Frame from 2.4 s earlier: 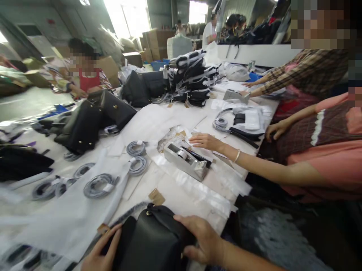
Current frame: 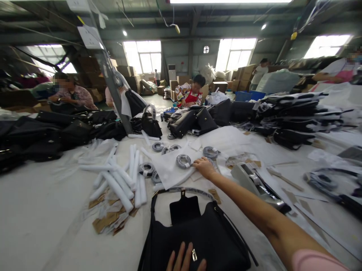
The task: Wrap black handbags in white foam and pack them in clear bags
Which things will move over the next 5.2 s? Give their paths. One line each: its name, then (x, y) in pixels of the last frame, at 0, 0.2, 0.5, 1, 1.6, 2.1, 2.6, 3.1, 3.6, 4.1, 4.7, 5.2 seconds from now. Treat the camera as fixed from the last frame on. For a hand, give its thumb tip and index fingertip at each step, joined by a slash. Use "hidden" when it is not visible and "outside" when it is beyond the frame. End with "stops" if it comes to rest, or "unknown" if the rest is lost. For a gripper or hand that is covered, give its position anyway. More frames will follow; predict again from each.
black handbag: hidden hidden (194, 247) (180, 253) (185, 254) (192, 247) stops
thin white foam sheet: (175, 169) (176, 168) (182, 165) (200, 236) (187, 250) (191, 246) (188, 241) (191, 243) (191, 245) (191, 242) (192, 244) (190, 230)
right hand: (197, 167)/(192, 168) (196, 161)/(195, 164) (198, 159)/(197, 159) (216, 260)/(224, 261) (187, 257)/(180, 231) (188, 254)/(181, 230) (197, 250)/(186, 234) (202, 261)/(192, 254) (202, 261)/(193, 258) (204, 261)/(195, 261) outside/(192, 249) (205, 250)/(195, 233)

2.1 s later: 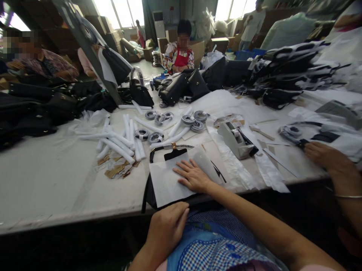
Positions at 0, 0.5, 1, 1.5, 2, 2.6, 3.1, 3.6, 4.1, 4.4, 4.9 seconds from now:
black handbag: (181, 183) (181, 183) (181, 183) (181, 183) (181, 183) (181, 183) (181, 183) (181, 174) (181, 175) (182, 177) (183, 181)
thin white foam sheet: (181, 178) (180, 175) (180, 176) (180, 176) (180, 174) (180, 171) (175, 156) (174, 151) (174, 152) (175, 154) (178, 159)
left hand: (187, 207)/(191, 199) (182, 185)/(180, 173) (181, 187)/(181, 174) (181, 187)/(181, 174) (181, 188)/(181, 175) (179, 196)/(178, 179) (168, 178)/(172, 174) (174, 168)/(170, 163) (174, 168)/(169, 170) (175, 168)/(169, 166) (181, 179)/(182, 171)
right hand: (179, 181)/(174, 169) (185, 178)/(177, 171) (188, 182)/(181, 180) (188, 182)/(182, 182) (189, 183)/(184, 184) (193, 192)/(181, 178) (191, 179)/(185, 171) (188, 164)/(186, 159) (186, 164)/(192, 164) (186, 168)/(189, 163) (186, 169)/(189, 163)

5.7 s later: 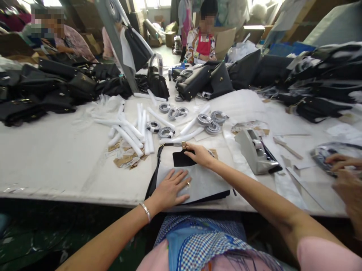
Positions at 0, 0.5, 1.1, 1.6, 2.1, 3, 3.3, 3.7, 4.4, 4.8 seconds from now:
rectangular white foam pad: hidden hidden hidden hidden hidden hidden hidden (207, 137) (190, 124) (185, 159)
left hand: (188, 197)/(192, 179) (188, 199)/(190, 181) (187, 206)/(195, 197) (188, 207)/(195, 196) (183, 202)/(194, 197) stops
right hand: (187, 153)/(183, 146) (194, 183)/(185, 180) (193, 186)/(186, 184) (189, 187)/(189, 186) (191, 186)/(189, 183) (232, 183)/(223, 177) (220, 189)/(217, 177) (207, 143)/(202, 138) (201, 124)/(197, 116) (197, 163)/(191, 154)

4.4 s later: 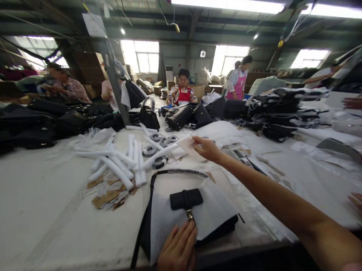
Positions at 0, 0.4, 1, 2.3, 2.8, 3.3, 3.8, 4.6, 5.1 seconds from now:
black handbag: (188, 216) (189, 219) (188, 220) (190, 221) (190, 225) (188, 225) (187, 214) (182, 199) (178, 198)
thin white foam sheet: (188, 215) (189, 219) (187, 216) (189, 218) (187, 221) (179, 220) (168, 216) (157, 213) (153, 210)
rectangular white foam pad: (184, 147) (183, 183) (187, 218) (192, 219) (190, 220) (187, 214) (179, 202) (172, 188) (168, 185)
long thin white wrapping strip: hidden hidden hidden hidden hidden (265, 208) (254, 200) (242, 198) (224, 209)
left hand: (189, 244)/(198, 230) (190, 247)/(198, 230) (192, 250)/(197, 233) (199, 241)/(204, 219) (203, 245)/(204, 220) (183, 235)/(192, 215) (176, 224)/(181, 202) (171, 215)/(166, 193) (168, 212)/(160, 191)
right hand: (194, 146)/(189, 139) (196, 186)/(188, 177) (207, 230)/(187, 223) (239, 240)/(236, 235) (240, 233)/(233, 219) (246, 222)/(237, 207) (249, 207)/(243, 203) (241, 206)/(242, 203) (213, 187)/(213, 186)

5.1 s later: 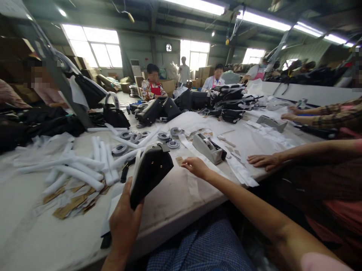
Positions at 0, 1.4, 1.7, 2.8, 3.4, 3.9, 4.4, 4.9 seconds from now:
black handbag: (147, 181) (152, 190) (150, 183) (148, 175) (155, 188) (153, 195) stops
thin white foam sheet: (123, 196) (135, 192) (129, 190) (135, 166) (149, 187) (149, 193) stops
rectangular white foam pad: (136, 172) (147, 184) (141, 175) (137, 162) (153, 185) (154, 196) stops
long thin white wrapping strip: (192, 181) (187, 160) (190, 186) (171, 158) (189, 209) (189, 209) (162, 163) (153, 156)
small brown cardboard piece: (180, 161) (105, 176) stops
left hand: (139, 195)/(128, 178) (144, 205)/(146, 181) (142, 196)/(137, 176) (138, 190)/(129, 175) (153, 201)/(163, 182) (155, 208)/(166, 190) (171, 203)/(171, 188) (161, 206)/(169, 189)
right hand: (181, 167)/(183, 166) (186, 161)/(186, 155) (182, 187)/(184, 172) (169, 164)/(170, 153) (190, 188)/(188, 192) (175, 190)/(166, 184) (161, 167)/(163, 168) (155, 160)/(159, 160)

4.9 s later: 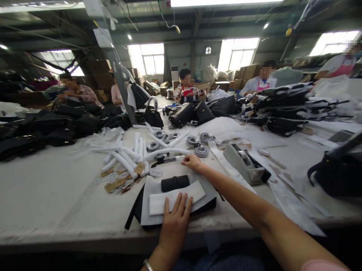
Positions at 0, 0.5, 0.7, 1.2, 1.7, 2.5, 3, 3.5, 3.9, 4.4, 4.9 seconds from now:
long thin white wrapping strip: (181, 160) (199, 178) (201, 190) (202, 200) (203, 201) (204, 200) (202, 191) (202, 190) (215, 236) (216, 246) (197, 189)
left hand: (182, 212)/(192, 198) (185, 214)/(192, 196) (184, 213)/(193, 192) (187, 212)/(199, 196) (190, 212)/(200, 197) (189, 213)/(200, 197) (200, 215)/(201, 196) (200, 210)/(199, 194) (198, 210)/(200, 195) (198, 212)/(202, 197) (196, 210)/(199, 198)
right hand: (182, 163)/(185, 164) (204, 186)/(195, 186) (207, 199)/(196, 200) (189, 186)/(184, 179) (188, 185)/(191, 182) (210, 210)/(205, 211) (211, 214)/(205, 213) (220, 243)/(211, 227) (218, 230)/(207, 229) (225, 240)/(212, 242) (198, 190)/(199, 191)

